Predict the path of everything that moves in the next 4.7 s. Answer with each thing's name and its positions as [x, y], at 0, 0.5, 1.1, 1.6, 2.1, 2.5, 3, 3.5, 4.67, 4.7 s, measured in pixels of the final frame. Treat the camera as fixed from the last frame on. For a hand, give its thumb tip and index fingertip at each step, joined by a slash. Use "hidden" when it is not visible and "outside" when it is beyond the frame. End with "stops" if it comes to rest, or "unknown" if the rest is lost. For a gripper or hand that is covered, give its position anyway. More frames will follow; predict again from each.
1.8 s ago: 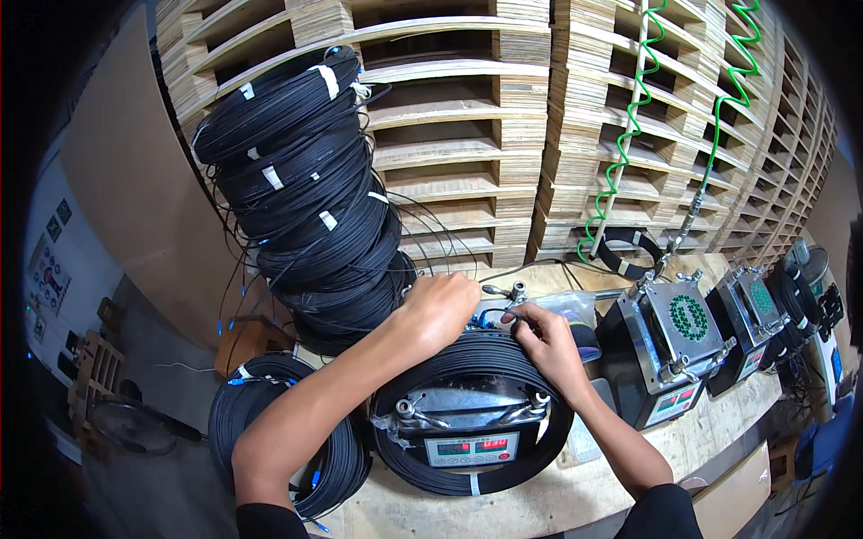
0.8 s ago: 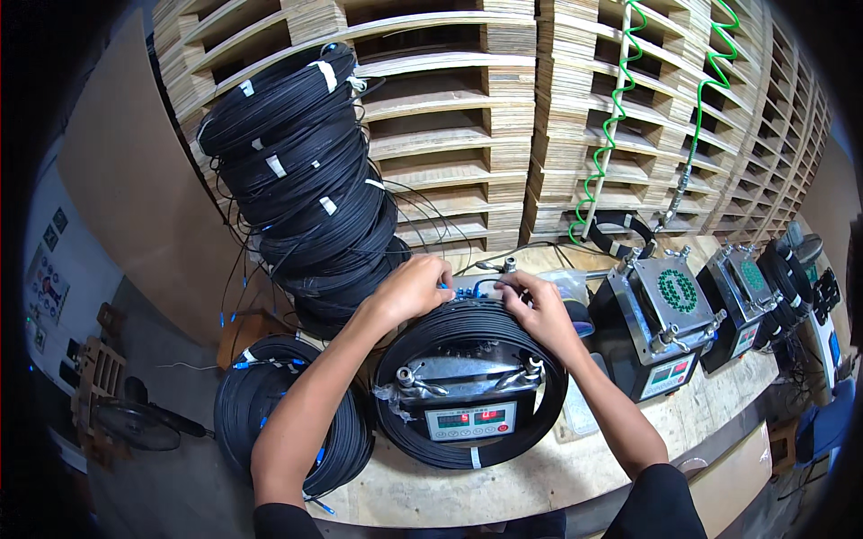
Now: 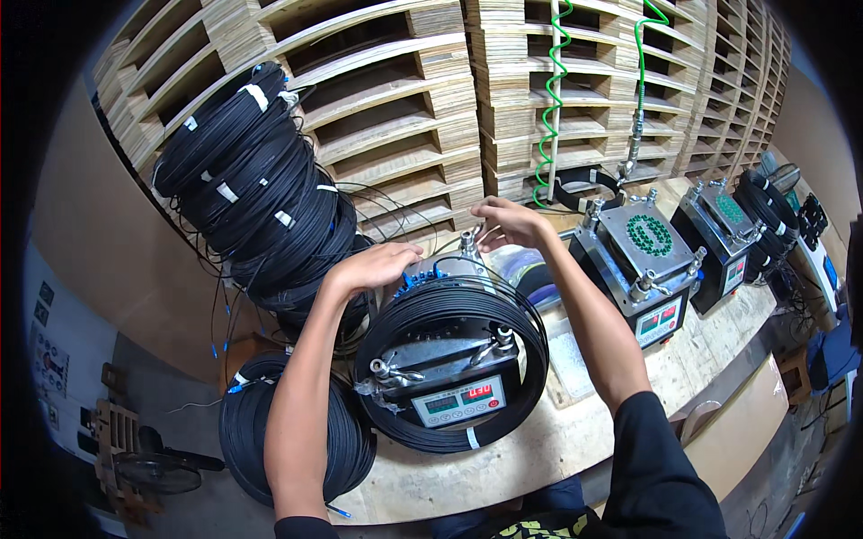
metal clamp lever: [469, 240] [466, 239] [479, 238] [485, 233] [480, 230] [484, 231] [482, 228] [472, 240] stops
left hand: [419, 254]/[423, 252] [417, 256]/[423, 253] [372, 223]/[399, 237] [356, 245]/[361, 249] [356, 244]/[369, 247] [362, 244]/[373, 246] [393, 339]/[389, 325] [386, 376]/[385, 363] [371, 372]/[369, 377] [370, 373]/[368, 377]
right hand: [477, 212]/[476, 215] [475, 210]/[467, 211] [473, 226]/[475, 206] [478, 222]/[480, 209] [478, 216]/[479, 208] [482, 219]/[484, 211] [486, 222]/[490, 203] [518, 278]/[515, 253] [490, 366]/[500, 350] [497, 362]/[508, 351]

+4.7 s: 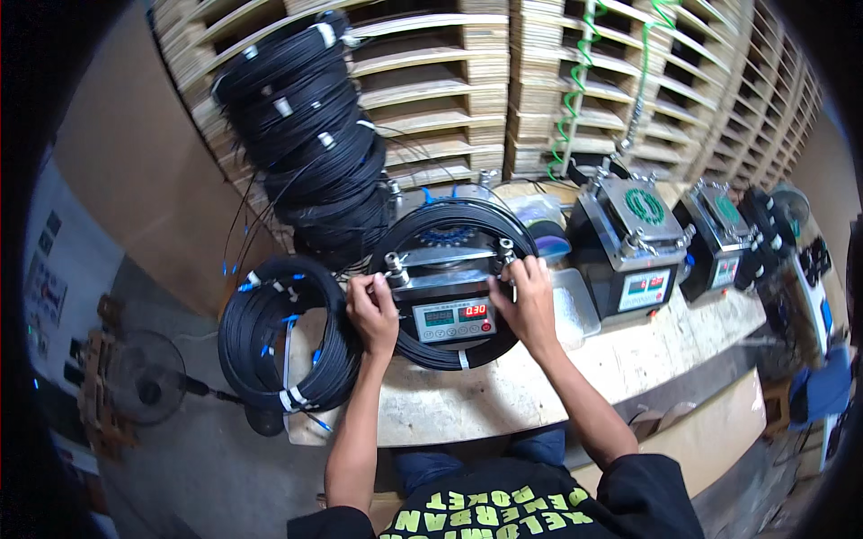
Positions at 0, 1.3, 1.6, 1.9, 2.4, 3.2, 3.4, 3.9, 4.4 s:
left hand: [381, 277]/[377, 283] [381, 277]/[378, 280] [381, 280]/[377, 282] [382, 272]/[379, 275] [384, 274]/[380, 278] [353, 261]/[363, 251] [361, 260]/[372, 259] [366, 261]/[380, 273] [375, 279]/[371, 280]
right hand: [495, 281]/[507, 272] [524, 266]/[537, 273] [525, 269]/[538, 277] [493, 313]/[505, 296] [483, 327]/[495, 306] [554, 239]/[543, 233] [551, 238]/[538, 235] [550, 234]/[538, 244] [528, 260]/[536, 258]

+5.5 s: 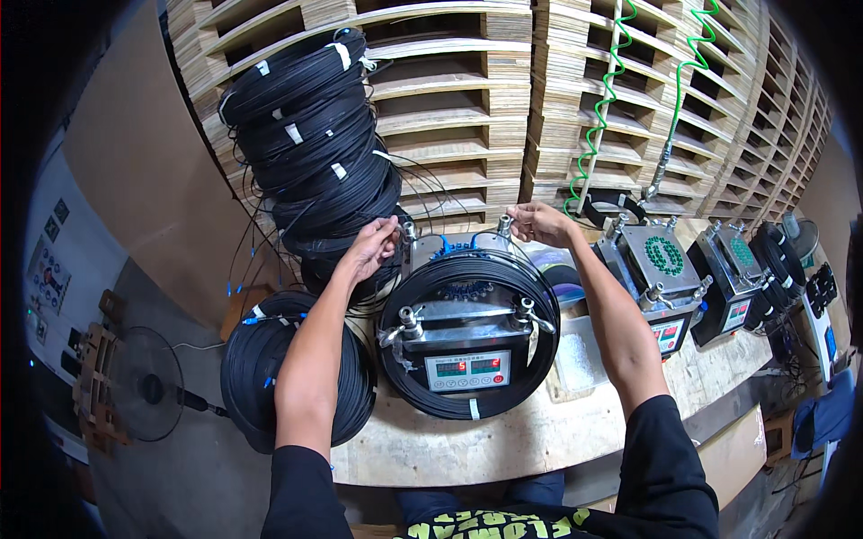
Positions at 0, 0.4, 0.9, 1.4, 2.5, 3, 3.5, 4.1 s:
left hand: [395, 218]/[394, 225] [389, 220]/[390, 224] [397, 214]/[404, 232] [389, 218]/[398, 242] [413, 219]/[398, 221] [409, 214]/[398, 225] [407, 211]/[392, 221] [406, 210]/[395, 215]
right hand: [506, 209]/[506, 221] [508, 208]/[509, 222] [525, 205]/[520, 214] [518, 214]/[515, 224] [520, 217]/[515, 218] [514, 212]/[509, 222] stops

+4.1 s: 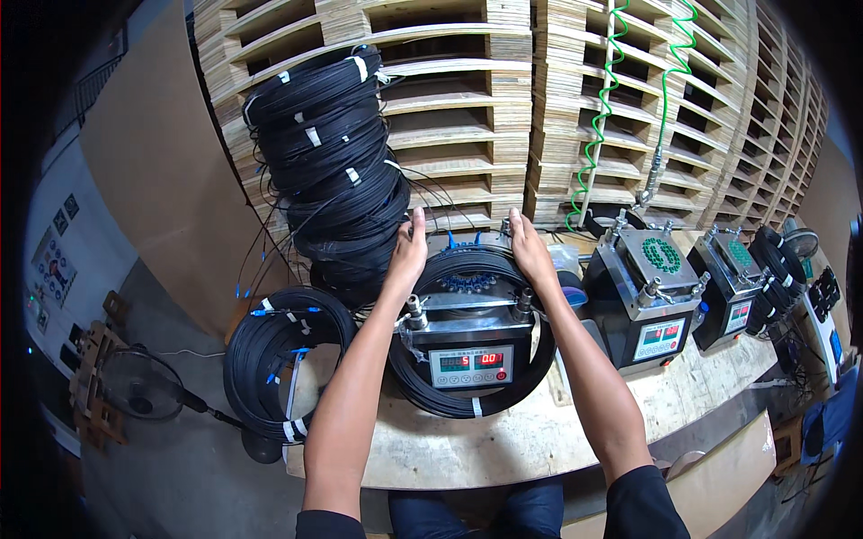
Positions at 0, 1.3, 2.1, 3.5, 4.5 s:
right hand: [515, 213]/[520, 216] [500, 232]/[516, 216] [532, 212]/[528, 225] [524, 216]/[522, 226] [519, 217]/[519, 223]

